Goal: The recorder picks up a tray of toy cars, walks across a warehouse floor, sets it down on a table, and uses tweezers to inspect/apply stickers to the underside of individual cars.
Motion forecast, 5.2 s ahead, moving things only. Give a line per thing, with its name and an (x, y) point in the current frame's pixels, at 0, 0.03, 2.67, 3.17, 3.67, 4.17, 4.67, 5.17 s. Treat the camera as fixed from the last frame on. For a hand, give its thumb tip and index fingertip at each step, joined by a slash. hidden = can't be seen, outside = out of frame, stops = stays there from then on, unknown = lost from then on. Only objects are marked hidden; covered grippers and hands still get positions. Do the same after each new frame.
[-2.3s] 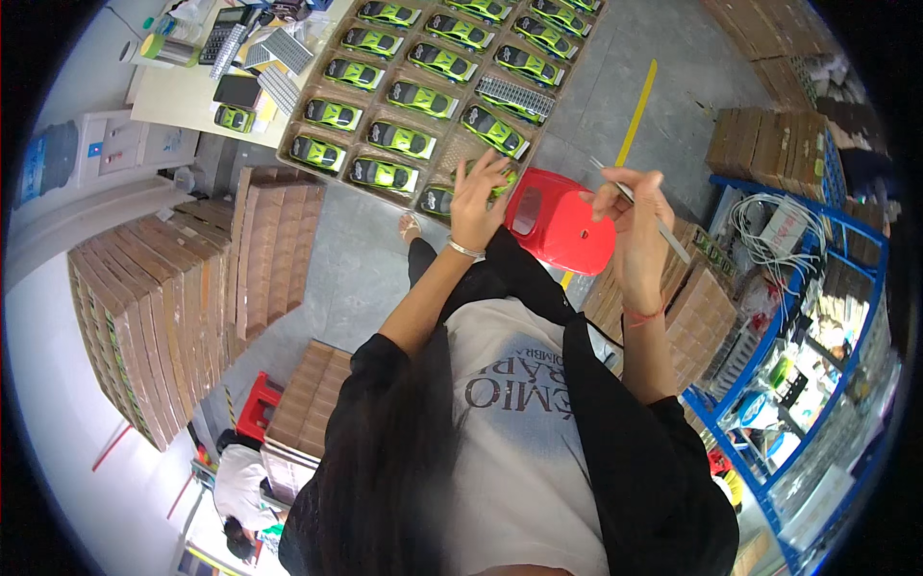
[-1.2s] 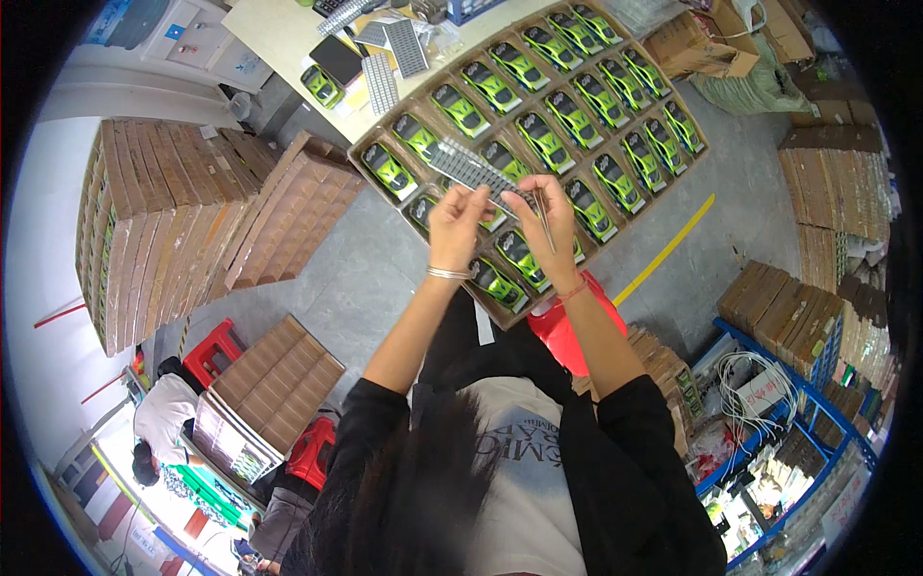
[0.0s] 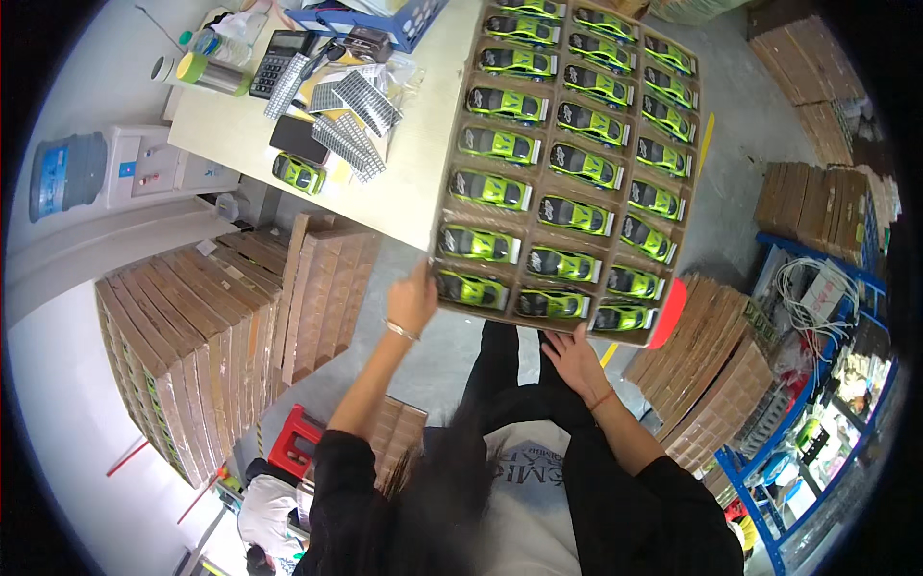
cardboard tray full of green toy cars: (587, 144) (591, 148) (579, 269) (572, 252) (554, 236) (589, 222) (616, 236) (620, 240)
left hand: (432, 282)/(425, 262) (443, 293)/(435, 272) (421, 403)/(426, 386) (362, 391)/(360, 376) (318, 381)/(319, 366) (292, 362)/(301, 346) (291, 364)/(303, 353) (304, 360)/(319, 351)
right hand: (585, 326)/(560, 322) (592, 325)/(567, 319) (814, 245)/(790, 238) (761, 341)/(738, 329) (734, 352)/(715, 329) (737, 341)/(717, 321) (743, 328)/(730, 312) (755, 325)/(744, 310)

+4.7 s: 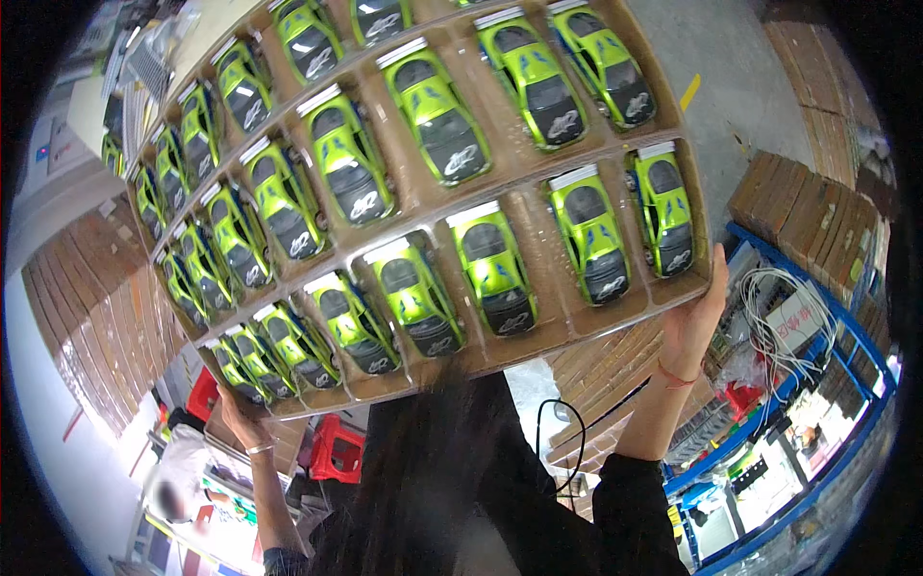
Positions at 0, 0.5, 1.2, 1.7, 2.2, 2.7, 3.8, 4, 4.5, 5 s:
cardboard tray full of green toy cars: (314, 184) (348, 164) (332, 175) (416, 154) (521, 107) (548, 78) (517, 59) (480, 118) (463, 141) (381, 148)
left hand: (222, 390)/(234, 374) (229, 384)/(244, 369) (214, 399)/(240, 412) (252, 396)/(280, 402) (294, 411)/(309, 385) (349, 387)/(356, 360) (304, 312)/(315, 288) (282, 315)/(295, 297) (247, 320)/(274, 306) (207, 326)/(229, 311)
right hand: (722, 257)/(700, 236) (739, 252)/(719, 233) (744, 259)/(724, 235) (764, 243)/(744, 222) (792, 232)/(774, 218) (814, 218)/(794, 208) (830, 167)/(802, 164) (811, 162)/(782, 159) (807, 181)/(782, 174) (793, 202)/(761, 184)

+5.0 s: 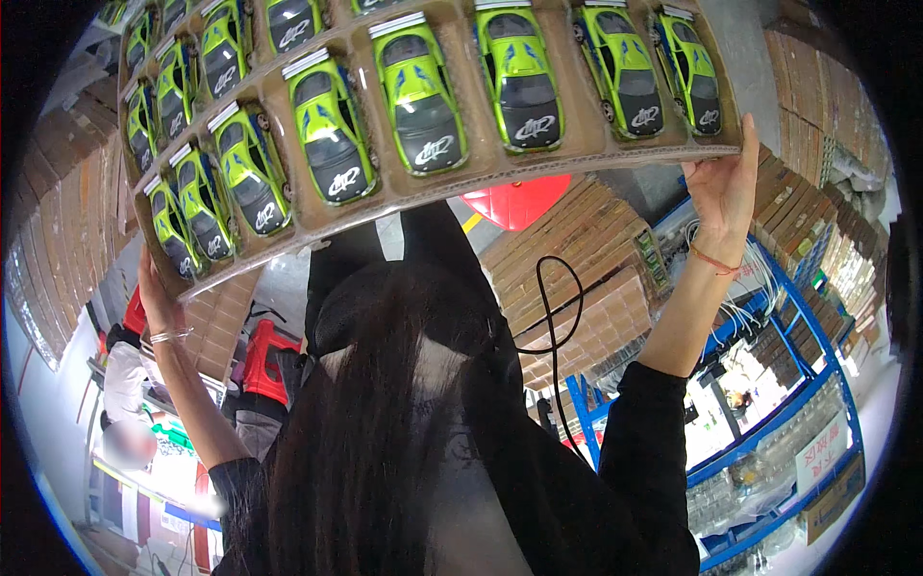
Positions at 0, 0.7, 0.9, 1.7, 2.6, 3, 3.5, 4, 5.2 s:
cardboard tray full of green toy cars: (346, 22) (298, 10) (297, 13) (341, 31) (622, 1) (683, 57) (732, 157) (721, 161) (732, 171)
left hand: (142, 255)/(164, 235) (120, 211)/(141, 198) (126, 205)/(150, 189) (178, 162)/(208, 149) outside outside (696, 27)/(676, 37) (681, 27)/(668, 47) (718, 62)/(685, 74)
right hand: (748, 125)/(717, 104) (692, 137)/(662, 122) (697, 148)/(664, 133) (587, 87)/(548, 90) (686, 192)/(669, 185) (685, 237)/(660, 227) (699, 280)/(681, 270) (693, 276)/(679, 264) (708, 278)/(693, 265)

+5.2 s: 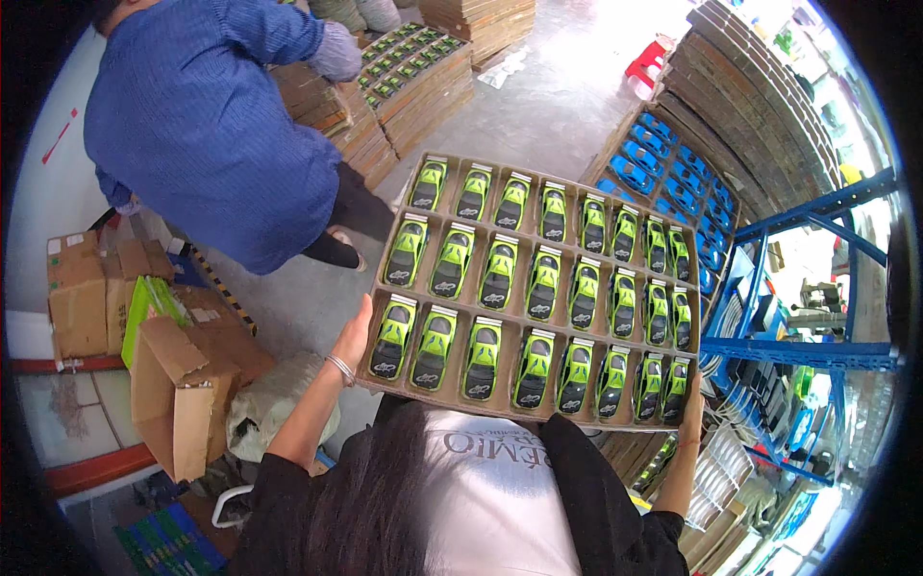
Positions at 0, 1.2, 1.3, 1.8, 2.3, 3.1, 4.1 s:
cardboard tray full of green toy cars: (562, 288) (569, 292) (567, 296) (565, 292) (563, 291) (576, 304) (538, 291)
left hand: (367, 296)/(396, 315) (391, 301)/(407, 315) (387, 302)/(404, 315) (360, 300)/(380, 312) (392, 331)/(394, 337) (368, 395)/(370, 387) (351, 527)/(346, 519)
right hand: (703, 373)/(683, 374) (702, 388)/(682, 392) (699, 392)/(680, 398) (706, 401)/(689, 408) (688, 396)/(683, 410) (678, 428)/(673, 427) (654, 454)/(652, 438)

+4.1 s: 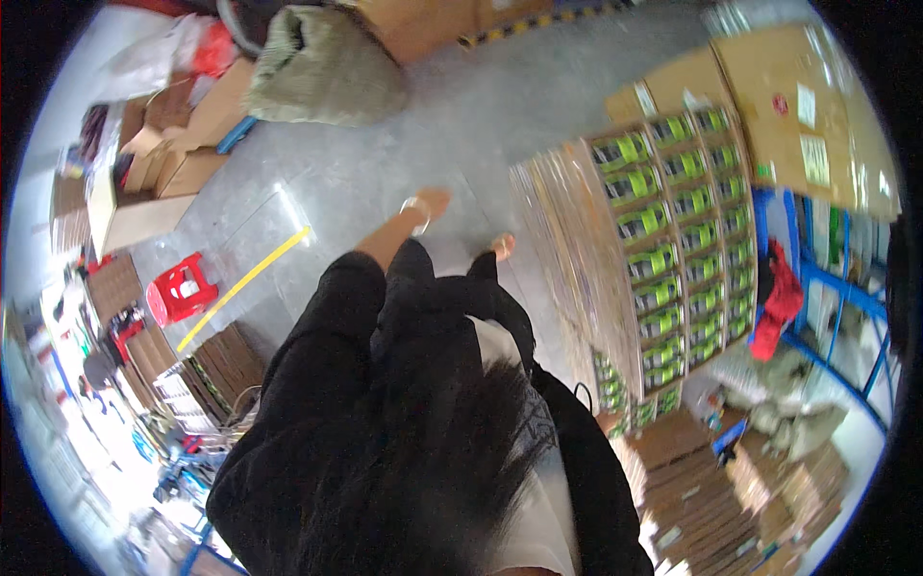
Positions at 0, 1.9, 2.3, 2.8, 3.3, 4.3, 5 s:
left hand: (437, 215)/(435, 207) (153, 274)/(157, 275) (145, 281)/(147, 281) (136, 281)/(140, 282) (113, 318)/(114, 315) (130, 360)/(130, 358) (139, 379)/(143, 376)
right hand: (626, 403)/(636, 392) (141, 170)/(141, 171) (109, 198)/(111, 197) (94, 266)/(97, 266) (92, 298)/(94, 297) (122, 362)/(127, 358) (123, 372)/(126, 371)

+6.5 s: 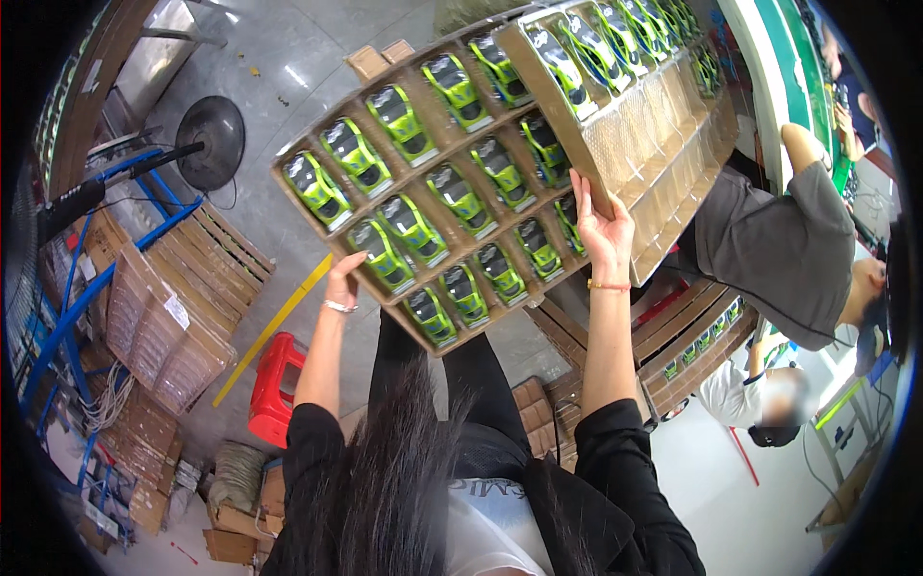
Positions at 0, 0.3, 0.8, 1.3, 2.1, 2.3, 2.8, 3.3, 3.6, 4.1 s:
cardboard tray full of green toy cars: (483, 180) (439, 228) (413, 237) (419, 230) (349, 243) (333, 258) (331, 293) (340, 313) (339, 328) (330, 327)
partly filled cardboard tray of toy cars: (642, 130) (626, 123) (620, 125) (627, 123) (598, 117) (598, 117) (598, 117) hidden hidden hidden
left hand: (364, 258)/(367, 246) (301, 313)/(309, 303) (275, 344)/(284, 331) (274, 340)/(283, 325) (242, 303)/(257, 292) (240, 314)/(253, 301) (241, 334)/(249, 320) (242, 341)/(254, 329) (244, 341)/(255, 330) (238, 336)/(248, 323)
right hand: (611, 195)/(594, 175) (594, 177)/(574, 160) (588, 208)/(577, 218) (609, 232)/(594, 217) (541, 188)/(528, 193) (525, 186)/(506, 191) (535, 204)/(514, 209) (535, 228)/(517, 228) (534, 234)/(511, 236) (521, 222)/(494, 226)

